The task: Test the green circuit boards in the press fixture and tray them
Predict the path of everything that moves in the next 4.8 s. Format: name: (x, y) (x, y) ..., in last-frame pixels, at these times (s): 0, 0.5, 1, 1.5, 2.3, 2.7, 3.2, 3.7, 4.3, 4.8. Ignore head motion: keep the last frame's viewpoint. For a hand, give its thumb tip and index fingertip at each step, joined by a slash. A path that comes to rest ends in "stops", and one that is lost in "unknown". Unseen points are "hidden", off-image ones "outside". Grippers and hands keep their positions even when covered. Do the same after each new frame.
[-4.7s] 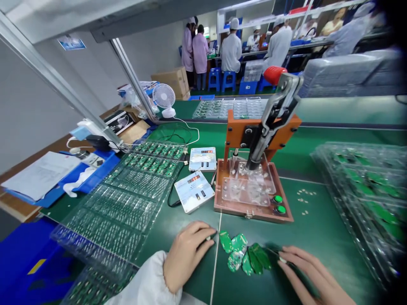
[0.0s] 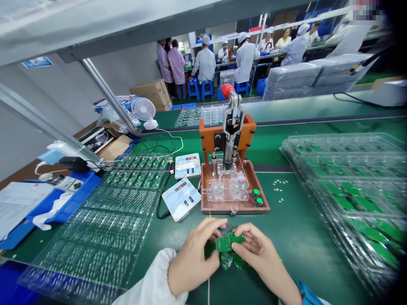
green circuit board: (230, 241) (241, 236) (257, 207) (236, 192) stops
green circuit board: hidden (220, 231) (212, 226) (212, 227) (214, 230) (217, 191) stops
red-handled press lever: (228, 91) (228, 91) (228, 91) (228, 91) (228, 91) (228, 91) (228, 91) (228, 91) (227, 91) (241, 149)
left hand: (210, 253)/(230, 224) (222, 234)/(222, 228) (211, 222)/(214, 214) (210, 224)/(213, 215) (212, 225)/(216, 221) (215, 186)/(218, 181) (216, 187)/(218, 181) (212, 191)/(215, 186) (234, 234)/(245, 228) (235, 235)/(245, 229)
right hand: (232, 242)/(236, 239) (237, 236)/(236, 225) (256, 210)/(256, 199) (236, 185)/(235, 182) (233, 184)/(232, 181) (234, 184)/(233, 182) (235, 184)/(233, 182) (240, 188)/(236, 181) (225, 56)/(222, 79) (242, 162)/(228, 130)

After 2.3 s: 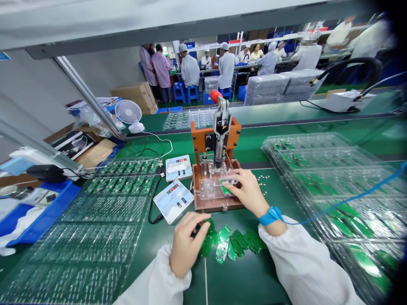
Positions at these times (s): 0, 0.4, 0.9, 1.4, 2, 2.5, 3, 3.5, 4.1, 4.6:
green circuit board: (209, 226) (209, 189) stops
red-handled press lever: (216, 97) (216, 97) (216, 97) (216, 97) (215, 96) (232, 144) (224, 157) stops
left hand: (207, 221)/(210, 217) (207, 185)/(209, 180) (208, 186)/(210, 180) (205, 190)/(207, 184) (227, 228)/(236, 221) (228, 229)/(237, 222) (230, 229)/(237, 223) (235, 233)/(222, 236) (185, 201)/(183, 173) (186, 203)/(184, 174)
right hand: (224, 182)/(222, 179) (224, 182)/(223, 180) (225, 182)/(223, 180) (230, 184)/(226, 178) (213, 67)/(210, 85) (233, 156)/(223, 128) (227, 177)/(224, 166) (229, 177)/(227, 164) stops

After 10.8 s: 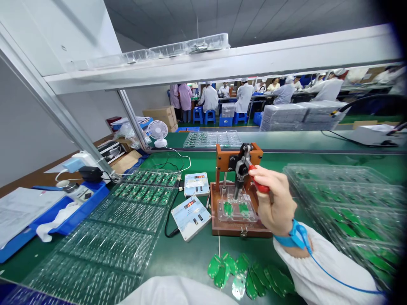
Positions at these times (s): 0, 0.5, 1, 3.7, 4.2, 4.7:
green circuit board: hidden hidden hidden hidden (225, 264) (215, 264)
red-handled press lever: (258, 180) (243, 123) stops
right hand: (260, 188)/(253, 174) (238, 108)/(235, 120) (273, 143)/(269, 142) outside (287, 284)/(274, 264) (282, 289)/(271, 268)

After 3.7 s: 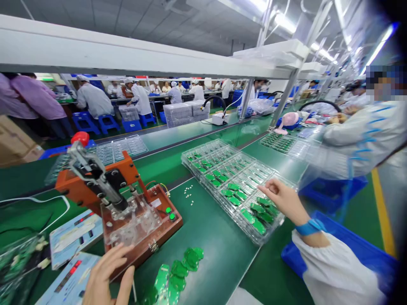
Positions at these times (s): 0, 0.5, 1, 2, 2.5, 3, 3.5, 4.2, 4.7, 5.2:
green circuit board: hidden (190, 259) (191, 257) (145, 228) (144, 229) (137, 231) stops
green circuit board: hidden outside outside (129, 240) (128, 240) (120, 244) stops
red-handled press lever: (80, 140) (80, 140) (80, 140) (80, 140) (80, 140) (80, 140) (68, 131) (86, 213) (96, 212) (97, 211)
right hand: (257, 187)/(265, 191) (192, 264)/(184, 254) (193, 269)/(186, 257) (150, 231)/(142, 223) (149, 232)/(142, 226) (151, 188)/(146, 188) (54, 109)/(57, 126) (113, 221)/(69, 226) (120, 223)/(78, 222) (119, 224)/(78, 223)

